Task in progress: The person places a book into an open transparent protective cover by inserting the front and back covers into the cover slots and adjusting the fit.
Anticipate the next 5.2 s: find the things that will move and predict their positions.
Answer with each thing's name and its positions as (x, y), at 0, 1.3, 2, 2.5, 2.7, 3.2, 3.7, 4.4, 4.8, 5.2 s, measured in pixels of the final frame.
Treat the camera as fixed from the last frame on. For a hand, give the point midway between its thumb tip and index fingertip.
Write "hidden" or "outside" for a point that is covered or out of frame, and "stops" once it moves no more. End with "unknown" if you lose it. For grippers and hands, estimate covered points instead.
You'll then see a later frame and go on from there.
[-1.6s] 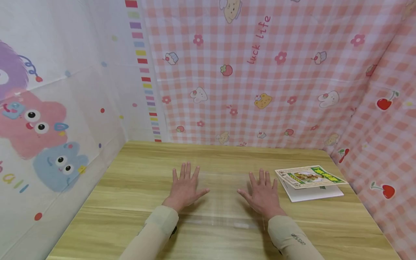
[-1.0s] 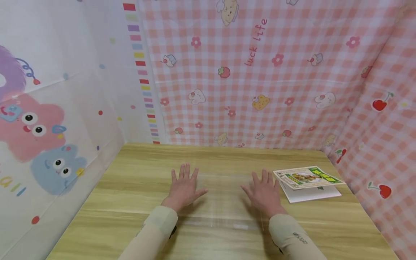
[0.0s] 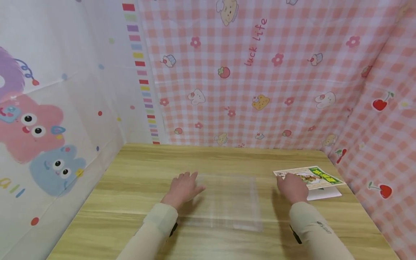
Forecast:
green and cream illustrated book: (310, 182) (306, 184) (302, 183) (298, 186) (297, 187) (293, 192) stops
left hand: (200, 177) (198, 185) (199, 185) (198, 187) (198, 188) (200, 188) stops
right hand: (278, 179) (312, 189) (310, 187) (306, 187) (302, 185) stops

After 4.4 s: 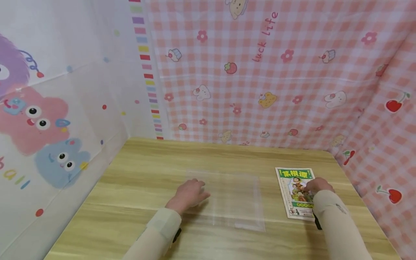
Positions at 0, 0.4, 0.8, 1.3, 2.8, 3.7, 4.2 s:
green and cream illustrated book: (298, 193) (298, 193) (299, 192) hidden (246, 190) (240, 197) (239, 198)

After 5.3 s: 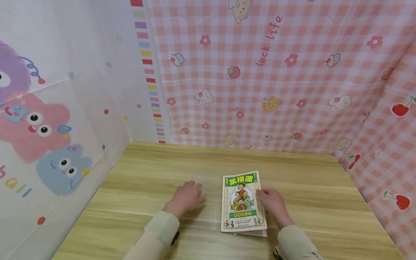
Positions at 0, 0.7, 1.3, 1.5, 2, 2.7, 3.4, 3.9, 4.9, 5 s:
transparent plastic book cover: (216, 204) (216, 204) (216, 204) (216, 204) (216, 204) (216, 204) (216, 204) (209, 203) stops
right hand: (255, 188) (253, 186) (248, 177) (246, 174) (239, 173) (225, 179) (217, 186) (216, 190) (214, 193) (214, 193)

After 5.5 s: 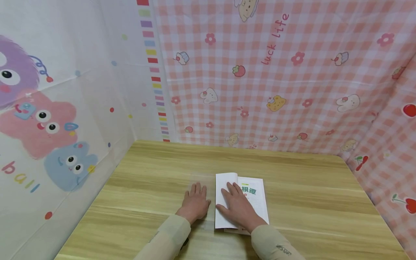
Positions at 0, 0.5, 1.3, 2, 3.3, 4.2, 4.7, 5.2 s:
transparent plastic book cover: (211, 203) (210, 202) (208, 201) (206, 200) (204, 201) (202, 190) (201, 188) (200, 186)

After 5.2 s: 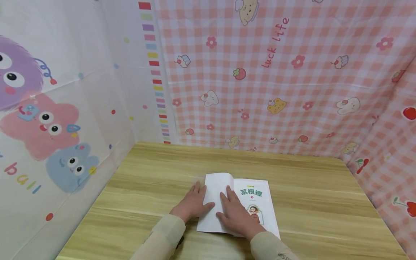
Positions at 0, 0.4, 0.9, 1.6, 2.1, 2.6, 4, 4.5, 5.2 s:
transparent plastic book cover: (200, 188) (199, 188) (198, 189) hidden hidden hidden hidden hidden (257, 232)
right hand: (217, 199) (216, 199) (215, 200) (213, 206) (218, 202) (243, 197) (264, 194) (266, 190) (258, 183)

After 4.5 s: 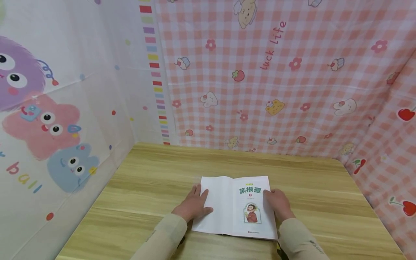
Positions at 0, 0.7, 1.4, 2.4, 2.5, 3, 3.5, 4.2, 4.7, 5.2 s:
green and cream illustrated book: (233, 207) (233, 205) (228, 203) (227, 202) (227, 201) (225, 202) (225, 202) (225, 201) (223, 199) (221, 200)
left hand: (209, 196) (209, 193) (209, 191) (210, 191) (210, 191) (210, 195) (210, 195) (221, 184) (221, 176) (206, 173)
right hand: (265, 190) (257, 183) (247, 179) (244, 177) (243, 176) (238, 175) (237, 175) (235, 175) (235, 177) (237, 180)

